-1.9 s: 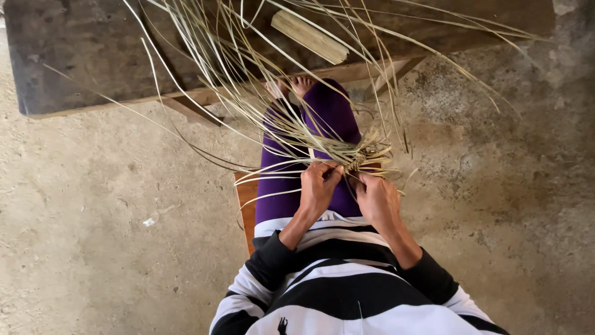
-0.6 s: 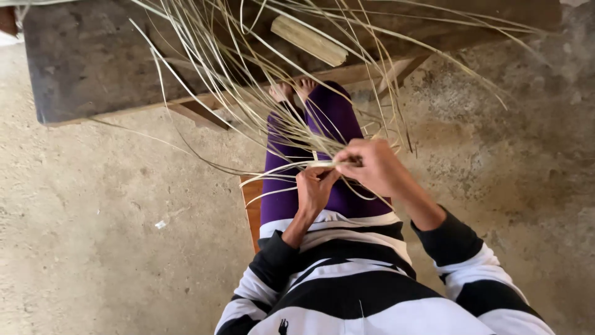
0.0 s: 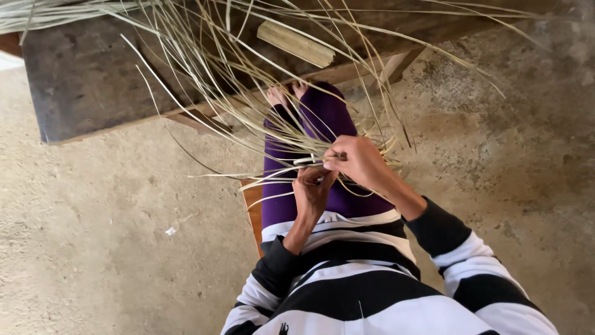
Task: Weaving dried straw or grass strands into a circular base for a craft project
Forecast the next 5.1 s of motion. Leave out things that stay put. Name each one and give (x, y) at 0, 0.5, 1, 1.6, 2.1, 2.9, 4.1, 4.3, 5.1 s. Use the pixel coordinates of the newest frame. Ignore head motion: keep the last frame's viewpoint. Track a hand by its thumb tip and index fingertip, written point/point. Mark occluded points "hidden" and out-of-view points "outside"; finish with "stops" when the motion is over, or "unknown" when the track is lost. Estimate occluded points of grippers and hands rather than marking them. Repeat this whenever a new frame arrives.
partly woven straw base with long loose strands: (340, 160) (349, 162) (350, 167) (338, 163) (338, 159) (340, 160) (352, 166) stops
right hand: (325, 167)/(328, 162) (344, 184)/(340, 183) (354, 183)/(357, 185) (334, 162)/(333, 160) (338, 163)/(344, 162) (340, 169)/(338, 165) (360, 182)/(363, 183) (358, 184)/(360, 179) (359, 185)/(360, 185)

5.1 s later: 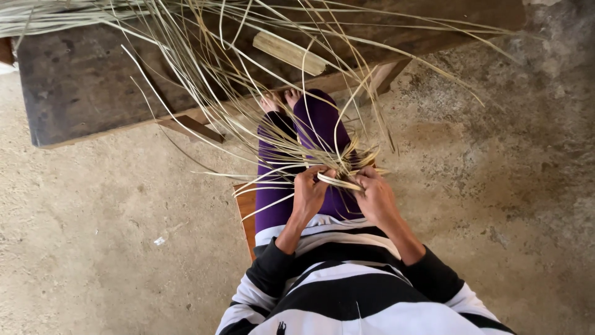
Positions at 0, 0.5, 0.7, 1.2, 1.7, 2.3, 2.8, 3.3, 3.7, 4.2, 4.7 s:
partly woven straw base with long loose strands: (344, 168) (345, 170) (345, 171) (337, 168) (334, 165) (334, 163) (331, 162) (346, 169) (345, 170) (339, 170) (346, 165)
right hand: (351, 188)/(352, 188) (347, 190)/(348, 183) (349, 187)/(349, 183) (331, 172)/(329, 172) (329, 172)/(338, 170) (327, 166)/(339, 168) (323, 163)/(331, 160) (343, 191)/(343, 182) (361, 183)/(360, 175) (329, 224)/(330, 193) (341, 211)/(344, 185)

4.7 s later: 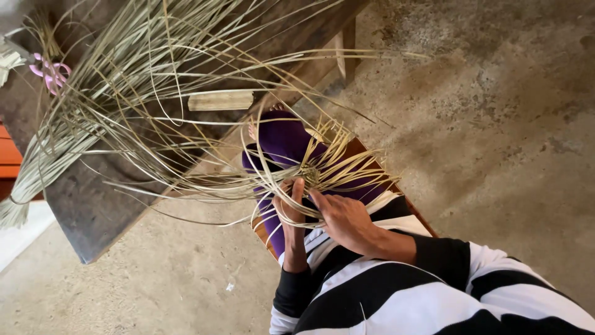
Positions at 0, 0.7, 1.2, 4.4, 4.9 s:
partly woven straw base with long loose strands: (308, 176) (294, 167) (290, 175) (305, 182) (301, 182)
left hand: (303, 177)/(303, 183) (283, 172)/(292, 180) (281, 183)/(293, 186) unknown
right hand: (323, 219)/(312, 196) (322, 209)/(306, 165) (315, 209)/(297, 170) (320, 221)/(301, 185) (319, 218)/(301, 194)

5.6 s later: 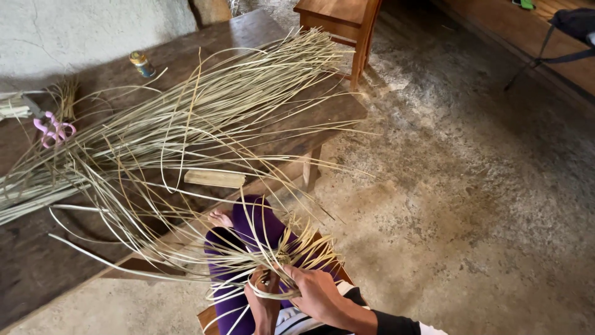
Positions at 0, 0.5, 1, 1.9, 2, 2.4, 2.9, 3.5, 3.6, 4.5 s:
partly woven straw base with long loose strands: (281, 261) (284, 257) (282, 265) (279, 265) (277, 267) (269, 268) (266, 267) (284, 266) stops
left hand: (276, 264)/(276, 266) (274, 265)/(280, 259) (271, 271)/(275, 273) (277, 273)/(279, 275) (276, 272)/(277, 272) (279, 272)/(277, 275) (277, 268)/(274, 288) (277, 275)/(280, 281) (277, 277)/(280, 280) (287, 274)/(281, 284)
right hand: (291, 290)/(283, 269) (289, 256)/(300, 255) (289, 282)/(297, 278) (288, 285)/(291, 280) (277, 278)/(284, 281) (268, 270)/(271, 275) (266, 272)/(274, 262) (291, 290)/(295, 281) (292, 292)/(296, 276) (285, 270)/(289, 269)

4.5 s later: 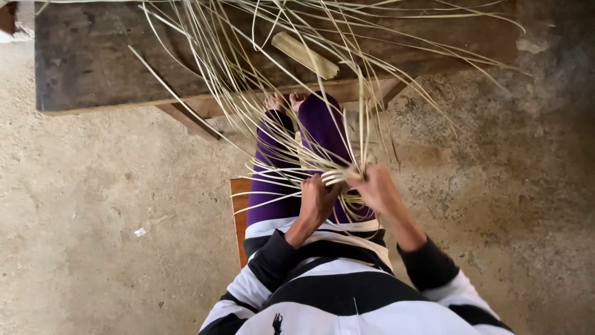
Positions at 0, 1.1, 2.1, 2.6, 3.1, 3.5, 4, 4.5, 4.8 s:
partly woven straw base with long loose strands: (342, 177) (349, 176) (345, 175) (345, 180) (352, 180) (351, 180) (343, 188) (330, 169) (333, 177)
left hand: (343, 185)/(332, 190) (346, 183)/(343, 188) (355, 184)/(334, 181) (335, 182)/(328, 197) (333, 186)/(334, 181) (340, 190)/(346, 183) (256, 88)/(260, 79) (183, 50)/(182, 54) (192, 51)/(194, 70)
right hand: (344, 180)/(346, 182) (350, 180)/(363, 182) (348, 179)/(350, 178) (355, 205)/(357, 198) (358, 188)/(412, 147) (324, 224)/(342, 208) (349, 210)/(355, 223) (418, 266)/(421, 264) (390, 211)/(401, 209)

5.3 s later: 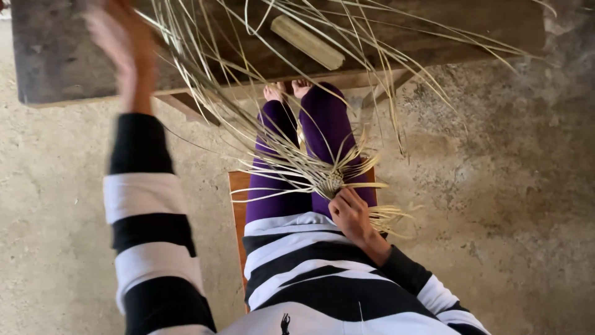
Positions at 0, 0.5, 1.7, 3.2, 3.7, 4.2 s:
partly woven straw base with long loose strands: (331, 181) (337, 178) (345, 176) (345, 175) (343, 177) (339, 180)
left hand: outside/(131, 5) (276, 183)/(282, 178) (338, 180)/(331, 188) (342, 173)/(340, 171) (341, 170)/(343, 163) (294, 89)/(282, 100)
right hand: (336, 195)/(341, 211) (334, 197)/(343, 207) (336, 199)/(344, 208) (252, 254)/(249, 246) (338, 193)/(342, 203) (340, 193)/(346, 209)

